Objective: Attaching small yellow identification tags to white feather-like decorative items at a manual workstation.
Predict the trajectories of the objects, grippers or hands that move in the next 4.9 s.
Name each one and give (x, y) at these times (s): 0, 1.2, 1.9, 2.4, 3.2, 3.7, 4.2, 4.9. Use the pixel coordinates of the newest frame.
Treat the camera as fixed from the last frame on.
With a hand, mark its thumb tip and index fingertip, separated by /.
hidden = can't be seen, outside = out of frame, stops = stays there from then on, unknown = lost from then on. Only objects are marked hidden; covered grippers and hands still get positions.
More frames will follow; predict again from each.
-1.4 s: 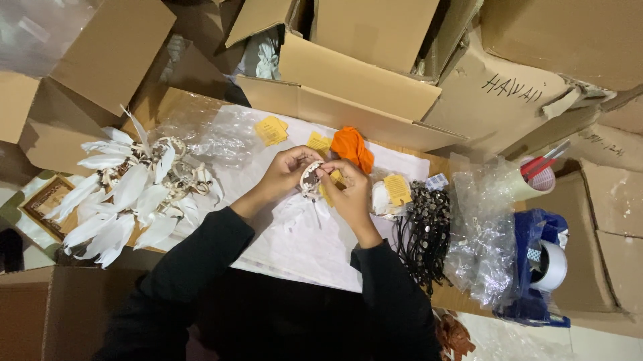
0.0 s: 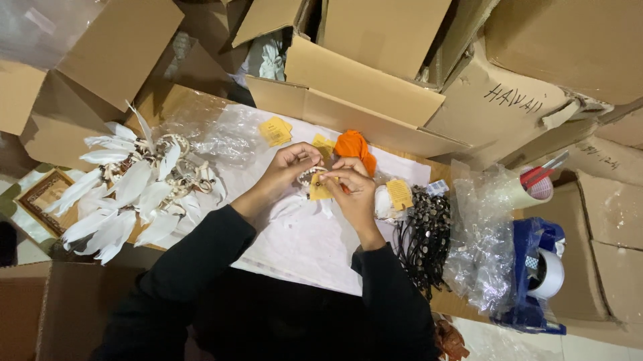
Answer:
left hand: (318, 159)/(321, 155) (319, 162)/(319, 151) (324, 166)/(321, 156) (324, 168)/(323, 157) (326, 174)/(325, 167) (327, 175)/(327, 162) (325, 170)/(326, 167) (320, 165)/(321, 163)
right hand: (320, 179)/(324, 174) (341, 170)/(337, 168) (337, 168)/(338, 163) (337, 168)/(339, 160) (331, 169)/(331, 164) stops

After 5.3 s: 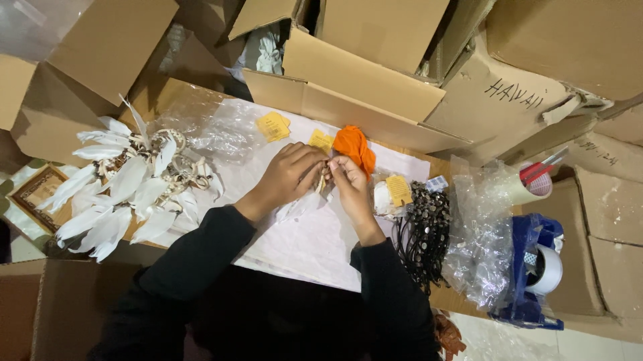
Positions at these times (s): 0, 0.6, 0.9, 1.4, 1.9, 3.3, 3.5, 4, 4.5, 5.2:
white feather dreamcatcher ornament: (309, 196) (309, 196) (309, 197) (306, 198) (306, 197) (301, 191) (301, 189) (313, 169) stops
small yellow paper tag: (320, 183) (320, 180) (322, 179) (330, 176) (334, 172) (318, 179) (315, 180) (330, 168) stops
left hand: (322, 163)/(328, 161) (323, 164)/(329, 160) (323, 163)/(330, 160) (320, 162)/(323, 158) (320, 160)/(323, 156) (315, 154)/(317, 150) (317, 154)/(318, 150) (321, 174)/(323, 140) (314, 164)/(319, 139) (321, 165)/(328, 144)
right hand: (333, 162)/(328, 163) (337, 160)/(331, 160) (328, 166)/(326, 155) (314, 179)/(322, 160) (316, 176)/(331, 154) (319, 177)/(325, 160) (315, 179)/(315, 169) (336, 164)/(334, 155) (328, 163)/(340, 148) (345, 159)/(336, 154)

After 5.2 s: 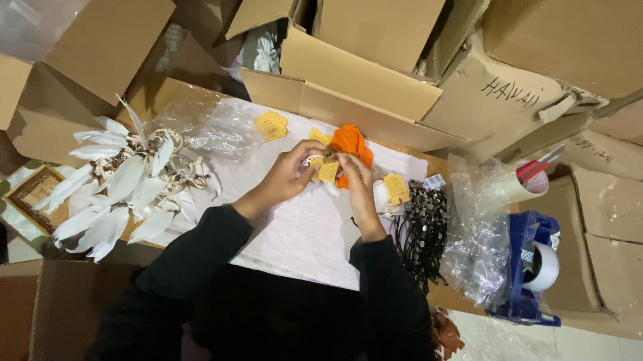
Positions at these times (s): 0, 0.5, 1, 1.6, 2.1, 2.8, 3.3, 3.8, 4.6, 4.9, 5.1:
small yellow paper tag: (325, 170) (327, 178) (324, 178) (326, 183) (324, 182) (320, 179) (327, 183) stops
left hand: (319, 165)/(326, 144) (320, 173)/(328, 143) (320, 170)/(324, 149) (325, 178)/(331, 152) (324, 180)/(332, 154) (328, 179)/(319, 161) (325, 179)/(322, 171) (326, 184)/(320, 185) (326, 187)/(318, 186) (320, 184)/(316, 182) (319, 182)/(315, 180)
right hand: (343, 158)/(334, 153) (338, 158)/(344, 151) (339, 158)/(347, 149) (338, 158)/(350, 150) (341, 156)/(352, 151) (343, 156)/(353, 149) (344, 155)/(355, 150) (339, 157)/(351, 151) (344, 157)/(354, 156) (334, 161)/(340, 160) (338, 158)/(344, 156)

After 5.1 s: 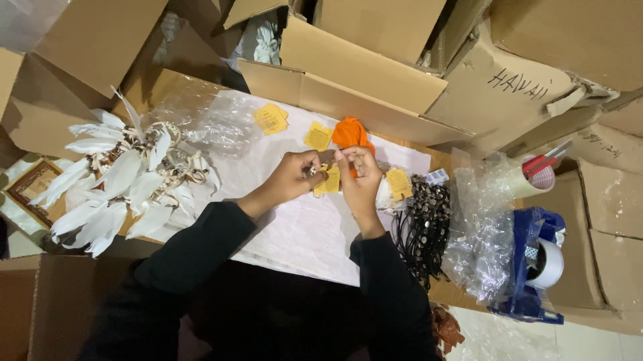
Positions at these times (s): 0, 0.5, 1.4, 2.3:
left hand: (319, 177)/(315, 174) (321, 173)/(315, 171) (316, 164)/(311, 165) (322, 161)/(311, 168)
right hand: (339, 152)/(346, 151) (326, 161)/(333, 161) (326, 163)/(330, 165) (325, 160)/(329, 160)

